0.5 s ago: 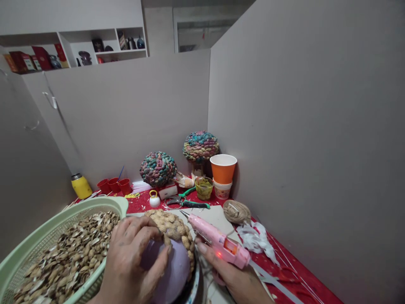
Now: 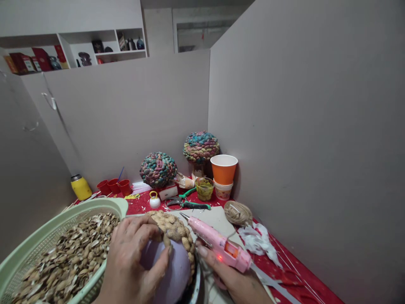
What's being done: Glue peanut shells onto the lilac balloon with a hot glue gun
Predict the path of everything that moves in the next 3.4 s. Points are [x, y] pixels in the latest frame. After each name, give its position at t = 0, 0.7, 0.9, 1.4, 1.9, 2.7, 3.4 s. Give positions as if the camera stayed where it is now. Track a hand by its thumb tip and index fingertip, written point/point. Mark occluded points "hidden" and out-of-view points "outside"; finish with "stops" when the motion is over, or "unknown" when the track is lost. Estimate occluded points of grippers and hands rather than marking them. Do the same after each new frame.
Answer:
pink hot glue gun: hidden [231, 267] [229, 269] [235, 233] [232, 235] [239, 254] [216, 288]
lilac balloon partly covered in peanut shells: [168, 258] [157, 243] stops
peanut shell half: [167, 241] outside outside outside outside [176, 301] [185, 288]
left hand: [160, 242]/[162, 239] [175, 290]/[183, 291] [173, 286]/[182, 287] outside outside outside [187, 290]/[188, 289]

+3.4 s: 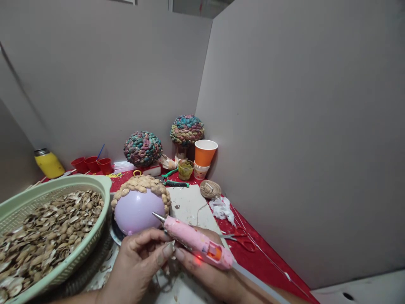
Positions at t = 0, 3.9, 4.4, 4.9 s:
pink hot glue gun: [197, 242] [201, 252] stops
peanut shell half: [173, 246] [150, 224] [150, 227] [150, 229]
left hand: [174, 247]/[172, 247] [151, 229]/[148, 219] [151, 230]/[144, 217] [151, 231]/[144, 221]
right hand: [172, 253]/[171, 250] [188, 268]/[192, 257] [181, 266]/[185, 255] unknown

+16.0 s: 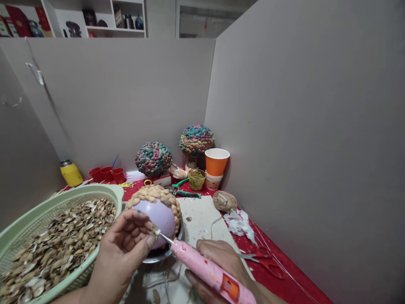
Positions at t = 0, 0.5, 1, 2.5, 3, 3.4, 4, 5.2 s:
pink hot glue gun: [210, 273] [203, 237] [200, 218] [197, 237] stops
lilac balloon partly covered in peanut shells: [154, 215] [154, 215] [154, 215] [157, 223] stops
peanut shell half: [155, 231] [151, 230] [122, 243] hidden [153, 213] [155, 211] [154, 213] [156, 216]
left hand: [155, 234]/[143, 222] [150, 234]/[138, 221] [114, 255]/[98, 233] [153, 208]/[159, 213] [154, 217]/[152, 216] [153, 215]/[155, 216] [146, 220]/[153, 216] [149, 219]/[154, 218]

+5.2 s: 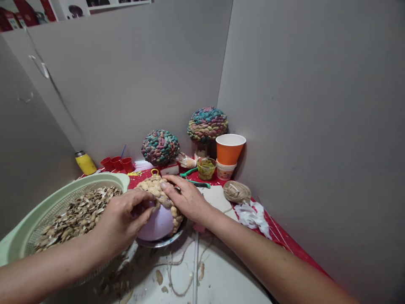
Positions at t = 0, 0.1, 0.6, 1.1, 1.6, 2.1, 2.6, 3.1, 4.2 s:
lilac balloon partly covered in peanut shells: [156, 210] [156, 211] [153, 211] [146, 215] [145, 217] [145, 216] [149, 217] stops
left hand: [148, 207]/[153, 207] [149, 208]/[154, 206] [151, 181]/[154, 173] [154, 184]/[160, 178] [154, 185]/[161, 179] [153, 185]/[160, 179] [154, 185]/[160, 178] [155, 185]/[160, 177] [154, 193]/[157, 177]
right hand: [162, 184]/[159, 179] [162, 184]/[160, 179] [162, 184]/[159, 179] [160, 209]/[150, 209] [160, 213]/[149, 212] [166, 200]/[155, 194] [161, 205]/[154, 185] stops

